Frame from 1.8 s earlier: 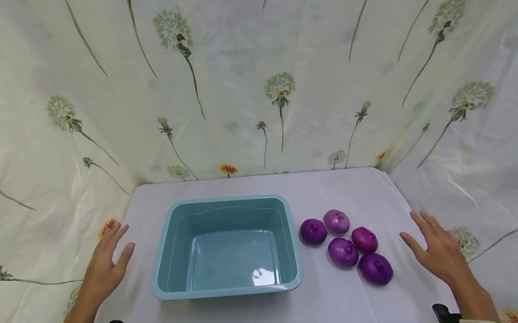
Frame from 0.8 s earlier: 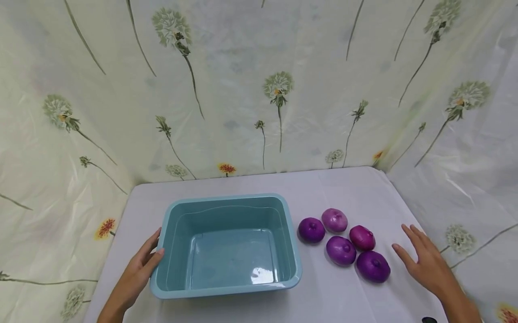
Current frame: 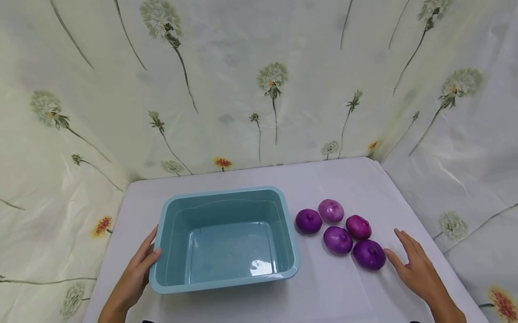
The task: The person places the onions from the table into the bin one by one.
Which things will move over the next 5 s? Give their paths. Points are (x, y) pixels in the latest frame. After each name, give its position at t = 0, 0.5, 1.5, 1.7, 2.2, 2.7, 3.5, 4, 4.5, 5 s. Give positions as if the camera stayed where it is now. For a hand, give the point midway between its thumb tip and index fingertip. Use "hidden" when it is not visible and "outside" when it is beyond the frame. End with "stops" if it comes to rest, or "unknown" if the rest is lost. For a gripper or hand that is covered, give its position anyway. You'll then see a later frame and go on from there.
large dark purple onion: (369, 255) (369, 255) (371, 255) (375, 251) (352, 214) (288, 195) (208, 203) (190, 225) (189, 240) (191, 249)
right hand: (395, 237) (379, 245) (372, 249) (376, 246) (356, 214) (296, 197) (217, 205) (197, 225) (195, 237) (196, 247)

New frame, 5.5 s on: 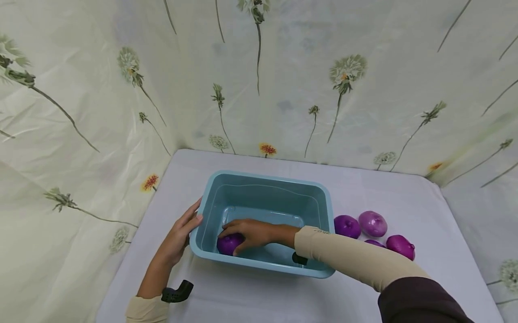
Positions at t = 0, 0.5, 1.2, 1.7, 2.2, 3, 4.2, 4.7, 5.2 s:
left hand: (215, 205) (215, 205) (215, 205) (215, 205) (216, 206) (219, 212) stops
right hand: (237, 243) (235, 246) (233, 246) (233, 242) (235, 223) (300, 197) (400, 250) (391, 253) (390, 254)

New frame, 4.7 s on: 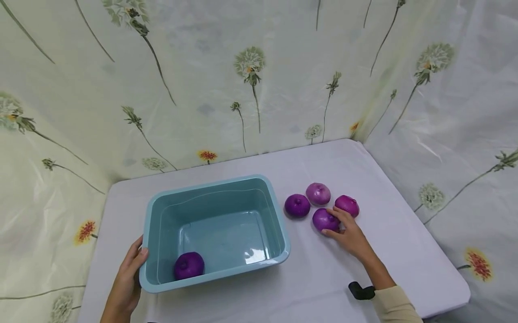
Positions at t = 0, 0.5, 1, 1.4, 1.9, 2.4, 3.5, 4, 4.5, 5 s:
violet onion: (326, 221) (326, 222) (328, 222) (331, 215) (319, 187) (274, 165) (179, 218) (183, 233) stops
right hand: (333, 218) (333, 218) (335, 219) (338, 213) (326, 185) (282, 164) (185, 215) (189, 229) (191, 232) (192, 233)

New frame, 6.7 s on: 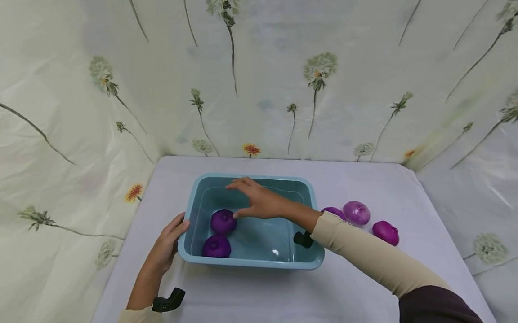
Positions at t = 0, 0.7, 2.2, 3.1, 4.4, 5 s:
magenta onion: (385, 234) (385, 234) (387, 231) (392, 233) (355, 180) (280, 170)
right hand: (242, 201) (368, 172) (393, 225) (397, 227) (361, 180) (287, 171)

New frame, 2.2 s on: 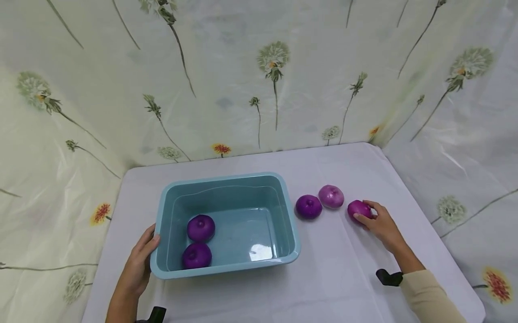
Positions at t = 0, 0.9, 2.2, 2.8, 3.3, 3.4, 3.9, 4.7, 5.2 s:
magenta onion: (359, 212) (363, 213) (318, 168) (241, 168) (210, 202) (209, 208) (207, 228) (215, 243) (216, 245)
right hand: (364, 205) (369, 206) (324, 167) (250, 168) (219, 200) (217, 205) (215, 225) (223, 240) (225, 243)

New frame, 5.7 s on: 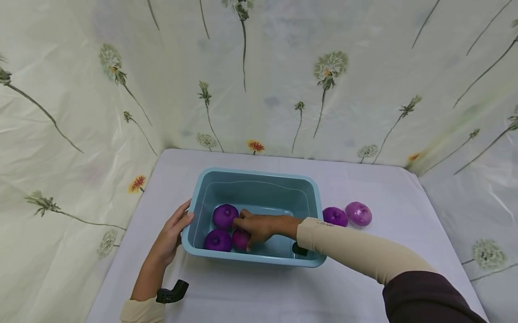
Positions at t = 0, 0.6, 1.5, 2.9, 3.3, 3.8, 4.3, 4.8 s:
pale pinkish purple onion: (358, 214) (358, 214) (358, 214) (365, 211) (372, 199) (357, 174) (312, 154) (263, 177)
right hand: (250, 237) (265, 186) (380, 191) (370, 207) (378, 195) (364, 172) (320, 155) (273, 177)

